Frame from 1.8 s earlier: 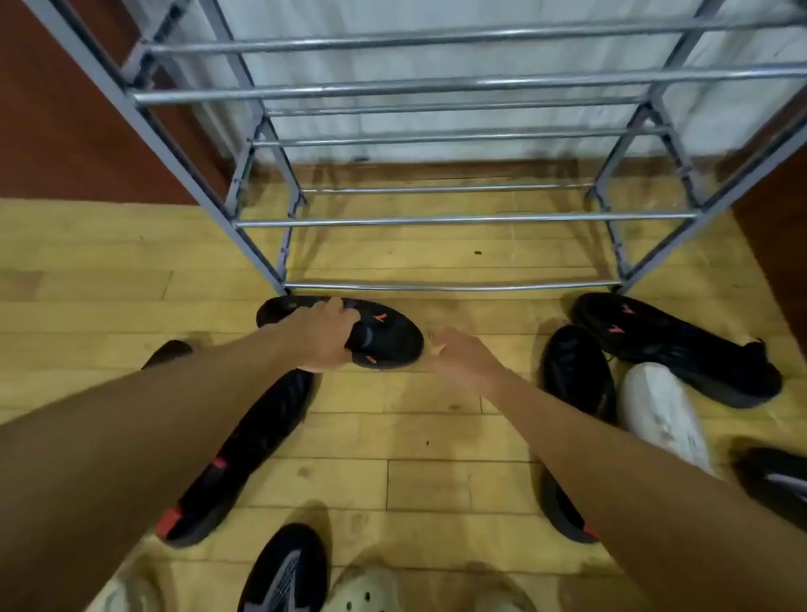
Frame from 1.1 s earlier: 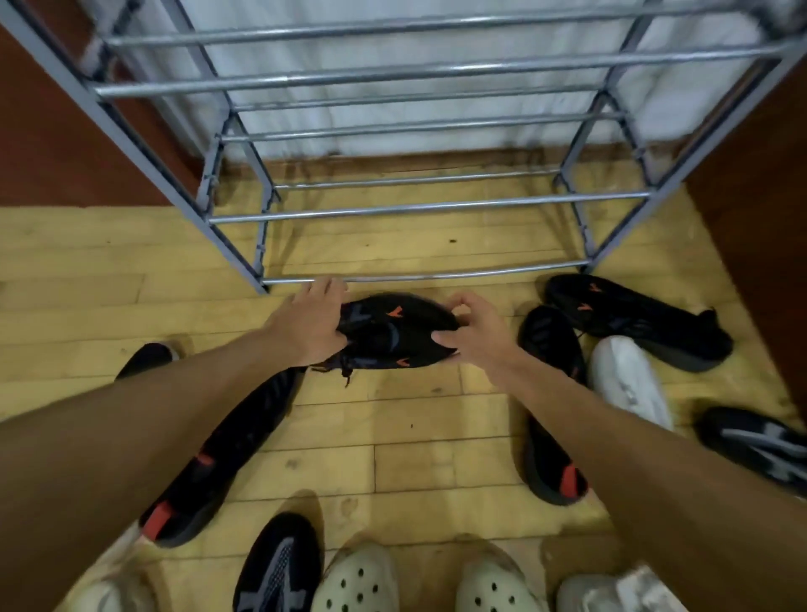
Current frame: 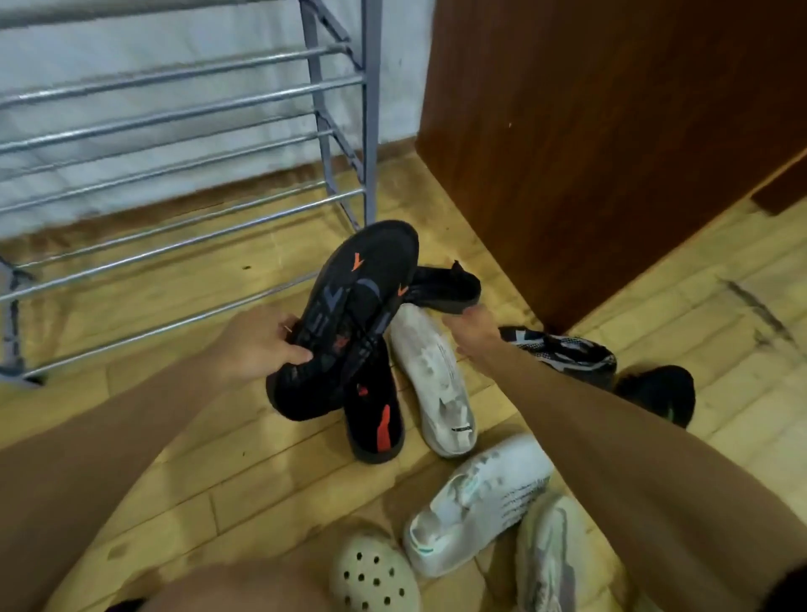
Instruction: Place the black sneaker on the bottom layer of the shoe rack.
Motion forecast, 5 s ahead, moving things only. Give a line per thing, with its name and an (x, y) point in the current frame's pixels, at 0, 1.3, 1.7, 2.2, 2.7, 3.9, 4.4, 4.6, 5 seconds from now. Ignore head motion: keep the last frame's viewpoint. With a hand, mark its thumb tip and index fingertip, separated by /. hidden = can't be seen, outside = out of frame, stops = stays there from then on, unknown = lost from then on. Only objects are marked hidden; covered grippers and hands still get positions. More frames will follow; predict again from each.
black sneaker with orange marks: (343, 318) (265, 364) (283, 332) (103, 419) (3, 465) (79, 311) (54, 305) (48, 297) (48, 297)
black sneaker with orange marks: (439, 288) (414, 298) (438, 312) (338, 314) (187, 365) (156, 285) (131, 290) (127, 281) (127, 281)
left hand: (315, 356)/(309, 334) (206, 408)/(213, 373) (252, 371)/(256, 354) (43, 474)/(34, 469) outside (77, 354)/(61, 342) (47, 360)/(38, 369) (50, 401)/(46, 409) (181, 300)/(195, 312)
right hand: (439, 317)/(456, 317) (412, 315)/(446, 309) (441, 350)/(452, 344) (362, 347)/(372, 335) (193, 396)/(191, 398) (164, 325)/(169, 313) (148, 338)/(150, 324) (154, 340)/(158, 342) (304, 281)/(305, 280)

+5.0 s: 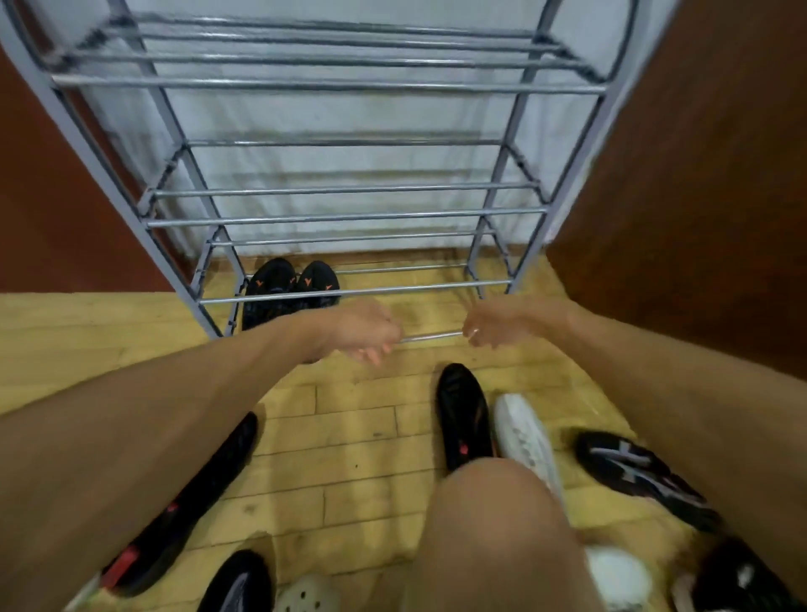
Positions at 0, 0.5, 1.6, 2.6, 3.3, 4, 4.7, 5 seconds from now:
black sneaker with red heel tab: (463, 419) (463, 419) (472, 398) (191, 425) (221, 457) (354, 408) (442, 319) (446, 294)
black sneaker with red heel tab: (187, 507) (187, 507) (187, 507) (187, 507) (204, 513) (277, 427) (382, 321) (402, 298)
left hand: (403, 333)/(402, 343) (471, 414)/(472, 426) (426, 372)/(409, 378) (77, 551)/(69, 573) (163, 573)/(162, 577) (238, 483)/(234, 477) (377, 351)/(376, 346) (398, 325)/(400, 322)
right hand: (476, 342)/(470, 341) (520, 457)/(523, 462) (510, 452)/(510, 442) (238, 437)/(248, 432) (271, 479)/(282, 464) (420, 424)/(416, 418) (468, 360)/(463, 355) (463, 333)/(461, 322)

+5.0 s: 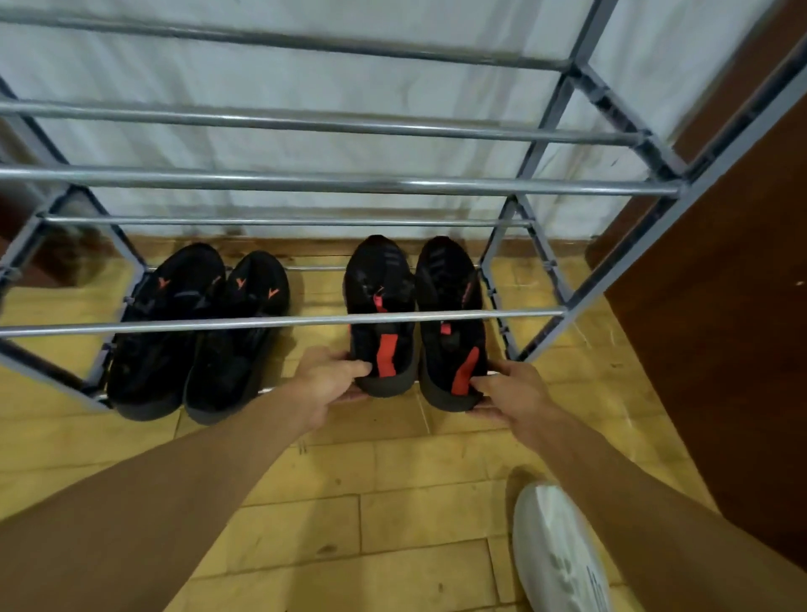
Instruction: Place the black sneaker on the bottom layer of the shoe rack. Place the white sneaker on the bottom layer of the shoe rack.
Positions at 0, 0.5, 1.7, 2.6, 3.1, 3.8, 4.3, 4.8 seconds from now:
white sneaker with black heel logo: (561, 555) (561, 555) (561, 555) outside (240, 383) outside outside outside
left hand: (369, 368)/(373, 362) (377, 374)/(381, 364) outside outside/(433, 587) unknown
right hand: (472, 384)/(470, 364) (475, 374)/(475, 366) outside outside outside/(320, 477) unknown

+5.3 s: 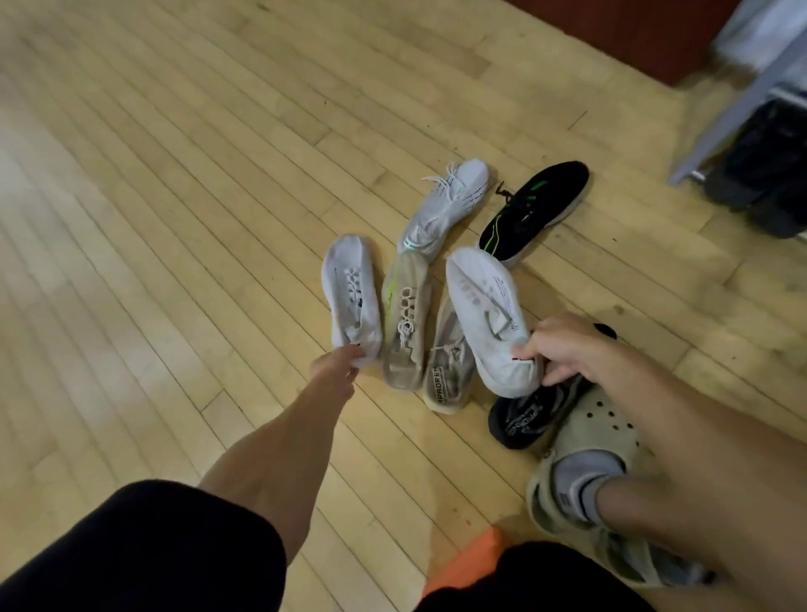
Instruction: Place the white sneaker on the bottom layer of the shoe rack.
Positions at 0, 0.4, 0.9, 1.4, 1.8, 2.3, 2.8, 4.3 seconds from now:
white sneaker with black heel logo: (493, 322) (574, 227) outside outside outside outside outside outside
white sneaker with black heel logo: (352, 300) (399, 216) outside outside outside outside outside outside
left hand: (369, 353)/(358, 357) (396, 275)/(394, 273) outside outside outside outside outside (430, 235)/(410, 243)
right hand: (509, 354)/(519, 344) (605, 277)/(610, 265) outside outside outside outside outside (561, 260)/(556, 260)

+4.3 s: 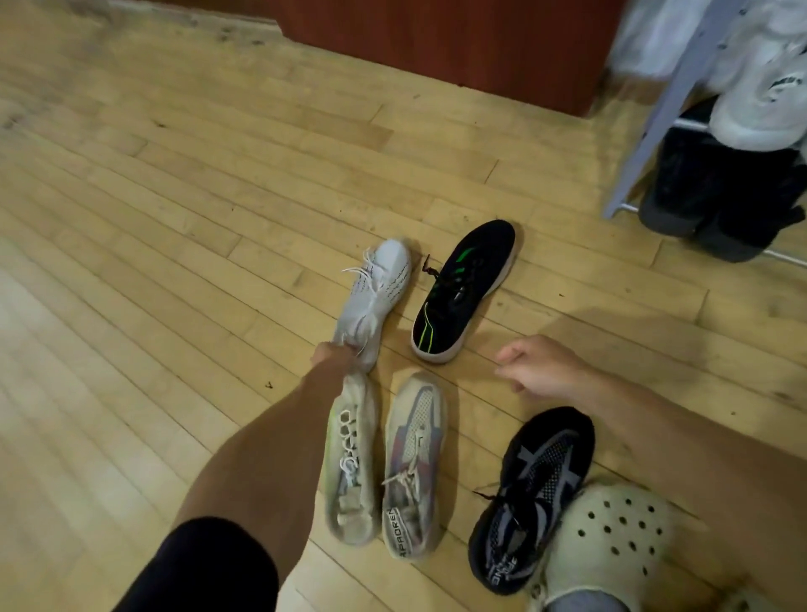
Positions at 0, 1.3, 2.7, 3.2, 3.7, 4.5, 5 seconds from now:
white sneaker with green heel stripe: (372, 303) outside outside outside outside outside outside

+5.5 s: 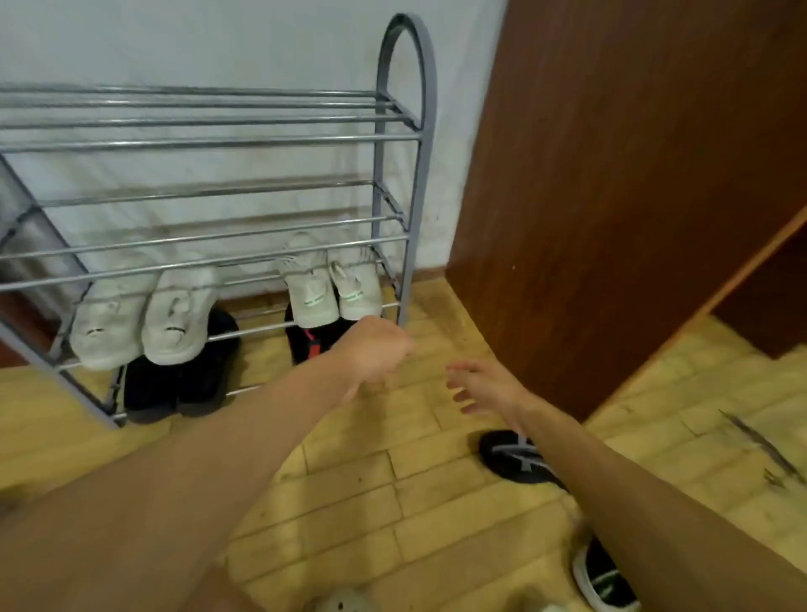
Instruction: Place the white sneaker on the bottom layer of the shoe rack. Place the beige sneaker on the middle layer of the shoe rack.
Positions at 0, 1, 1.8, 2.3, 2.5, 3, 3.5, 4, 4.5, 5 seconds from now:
beige sneaker with purple trim: hidden outside (523, 424) outside outside outside outside outside outside (136, 266)
beige sneaker with purple trim: hidden hidden hidden outside outside outside outside outside outside (60, 291)
left hand: (411, 344)/(411, 343) outside/(569, 608) (454, 420)/(457, 431) outside outside outside outside outside outside (23, 337)/(27, 333)
right hand: (447, 375)/(445, 373) outside (513, 443)/(516, 423) outside outside outside outside outside (106, 509)/(51, 503) (219, 293)/(215, 293)

